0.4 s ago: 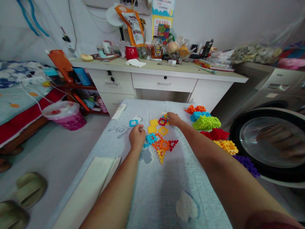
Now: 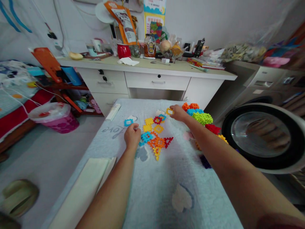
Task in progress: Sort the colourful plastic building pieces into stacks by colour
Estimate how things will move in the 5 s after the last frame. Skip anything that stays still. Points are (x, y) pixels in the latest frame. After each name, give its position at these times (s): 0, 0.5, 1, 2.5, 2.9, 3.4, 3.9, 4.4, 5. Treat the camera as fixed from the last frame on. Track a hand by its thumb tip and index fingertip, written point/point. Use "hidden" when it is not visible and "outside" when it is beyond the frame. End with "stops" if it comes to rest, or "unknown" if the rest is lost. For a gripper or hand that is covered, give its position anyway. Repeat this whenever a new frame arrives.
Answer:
yellow square frame piece: (170, 112) (212, 129) (211, 137) hidden hidden hidden hidden hidden hidden
orange square piece: (160, 142) (160, 142) (160, 142) (161, 143) (166, 142) (198, 106) (198, 103) (195, 104) hidden
right hand: (172, 116)/(170, 110) (215, 134)/(207, 126) (215, 142)/(204, 134) (162, 149)/(159, 140) (167, 148)/(163, 136) (198, 111)/(195, 104) (200, 105)/(198, 101) (199, 106)/(195, 102) (187, 102)/(184, 97)

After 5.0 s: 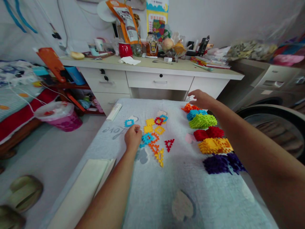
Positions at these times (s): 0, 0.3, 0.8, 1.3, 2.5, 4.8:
orange triangle piece: (155, 137) (155, 137) (156, 138) (166, 134) (198, 102) hidden
right hand: (190, 103)/(187, 97) (167, 127)/(162, 125) (157, 139)/(156, 134) (172, 135)/(167, 133) (202, 108)/(201, 104) unknown

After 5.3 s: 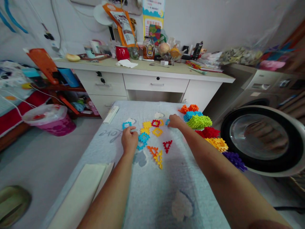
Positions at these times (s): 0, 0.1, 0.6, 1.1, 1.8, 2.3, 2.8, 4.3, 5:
small blue building piece: (168, 122) (170, 118) (200, 110) (199, 112) hidden hidden hidden hidden hidden
yellow square frame piece: (157, 132) (157, 132) (157, 132) (157, 132) (157, 132) (158, 130) (162, 132) (221, 141) hidden
right hand: (170, 125)/(170, 120) (172, 122)/(171, 116) (203, 113)/(197, 108) (202, 115)/(196, 110) (175, 118)/(171, 114) (160, 134)/(159, 132) (163, 132)/(163, 126) (225, 147)/(214, 137) (173, 154)/(168, 148)

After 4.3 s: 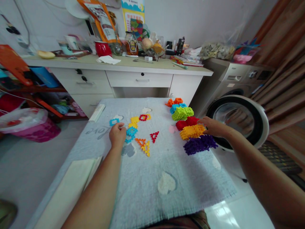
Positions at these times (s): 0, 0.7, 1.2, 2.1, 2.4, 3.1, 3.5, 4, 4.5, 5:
blue square frame piece: (132, 132) (132, 132) (132, 132) (140, 132) (148, 135) (156, 134) (161, 119) (184, 100) (183, 104) hidden
yellow triangle piece: (146, 148) (146, 148) (149, 145) hidden hidden (152, 142) stops
left hand: (123, 128)/(123, 125) (123, 129)/(124, 125) (122, 129)/(123, 125) (138, 133)/(139, 131) (145, 138)/(147, 136) (124, 130)/(125, 127) (124, 129)/(125, 127) (123, 130)/(125, 128) (123, 130)/(125, 128) (121, 129)/(123, 126)
right hand: (204, 132)/(195, 125) (158, 142)/(154, 138) (148, 146)/(145, 142) (148, 140)/(146, 130) (148, 137)/(146, 137) (155, 139)/(154, 131) (160, 124)/(157, 113) (184, 103)/(182, 99) (185, 106)/(182, 103) (163, 103)/(160, 100)

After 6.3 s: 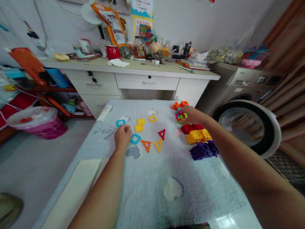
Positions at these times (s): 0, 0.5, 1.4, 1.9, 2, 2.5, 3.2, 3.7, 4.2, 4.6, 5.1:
red square frame piece: (180, 116) (190, 123) (190, 126) hidden hidden hidden hidden hidden hidden hidden hidden
red triangle piece: (162, 134) (162, 134) (162, 134) (162, 134) (162, 134) (161, 134) (191, 120) (203, 125) hidden hidden hidden
right hand: (181, 120)/(177, 114) (191, 127)/(187, 123) (191, 128)/(190, 128) (174, 133)/(172, 132) (169, 136)/(167, 136) (165, 138)/(163, 135) (197, 123)/(196, 124) (207, 125)/(206, 125) (206, 120)/(204, 120) (158, 140)/(155, 138) (145, 132)/(141, 129)

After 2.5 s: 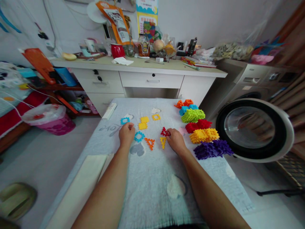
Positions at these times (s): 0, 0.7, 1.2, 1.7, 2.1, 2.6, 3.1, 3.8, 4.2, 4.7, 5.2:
red triangle piece: (165, 132) (195, 119) (208, 124) hidden hidden hidden hidden hidden hidden hidden hidden
yellow solid square piece: (142, 126) (142, 126) (142, 126) (142, 126) (142, 126) (143, 126) (146, 123) (157, 128) (158, 129) (171, 128) (204, 131)
yellow solid square piece: (144, 120) (144, 120) (144, 120) (144, 120) (144, 120) (144, 120) (144, 120) (146, 129) stops
left hand: (132, 128)/(133, 126) (132, 128)/(134, 126) (132, 128)/(134, 126) (132, 128)/(134, 126) (132, 129)/(133, 126) (131, 129)/(133, 125) (135, 128)/(135, 122) (143, 128)/(144, 127) (139, 128)/(141, 126) stops
right hand: (169, 136)/(167, 133) (202, 122)/(201, 122) (213, 124)/(211, 124) (212, 119)/(209, 119) (161, 138)/(159, 136) (148, 130)/(144, 127) (150, 125)/(148, 126) (161, 123)/(158, 124) (155, 132)/(160, 128) (172, 133)/(169, 124) (207, 135)/(198, 126)

